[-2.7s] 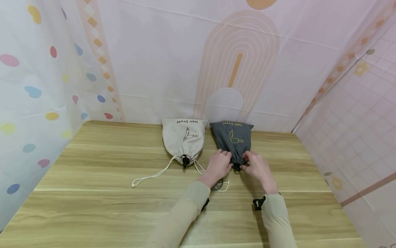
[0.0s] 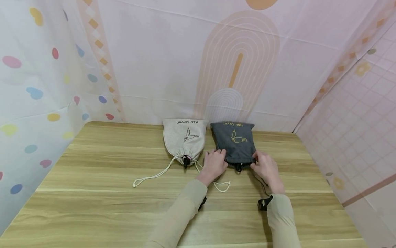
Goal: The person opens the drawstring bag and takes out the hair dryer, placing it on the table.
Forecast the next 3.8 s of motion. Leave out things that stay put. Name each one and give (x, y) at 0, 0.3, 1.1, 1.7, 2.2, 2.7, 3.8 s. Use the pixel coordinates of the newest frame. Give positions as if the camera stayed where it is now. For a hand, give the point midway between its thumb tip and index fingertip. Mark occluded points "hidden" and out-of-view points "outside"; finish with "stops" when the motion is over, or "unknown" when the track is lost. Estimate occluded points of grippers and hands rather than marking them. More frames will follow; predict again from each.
right hand: (242, 160) (242, 160) (243, 160) (251, 162) (253, 162) (246, 163) (230, 155)

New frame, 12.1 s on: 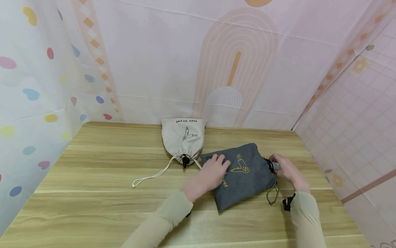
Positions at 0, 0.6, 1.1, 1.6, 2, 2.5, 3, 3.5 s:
dark gray drawstring bag: (241, 174) (240, 172) (239, 170) (240, 167) (240, 167) (238, 166) (237, 165) (235, 165)
left hand: (218, 166) (224, 193) (216, 184) (206, 174) (210, 175) (206, 173) (203, 168) (201, 166)
right hand: (262, 164) (264, 165) (267, 166) (270, 166) (267, 168) stops

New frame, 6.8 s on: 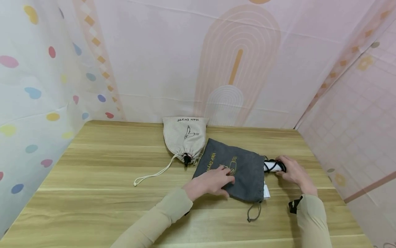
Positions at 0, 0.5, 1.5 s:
dark gray drawstring bag: (232, 169) (233, 162) (235, 159)
left hand: (222, 188) (219, 175) (213, 170)

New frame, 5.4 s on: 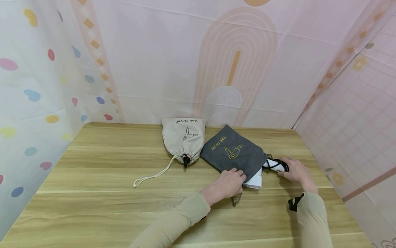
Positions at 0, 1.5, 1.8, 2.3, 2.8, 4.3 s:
white hair dryer with black cord: (263, 169) (264, 174) (264, 174) (267, 178) (272, 173) (281, 137)
left hand: (231, 182) (228, 178) (230, 179) (229, 172) (228, 168) (223, 171)
right hand: (268, 165) (272, 167) (272, 168) (274, 170) (279, 168) (282, 156)

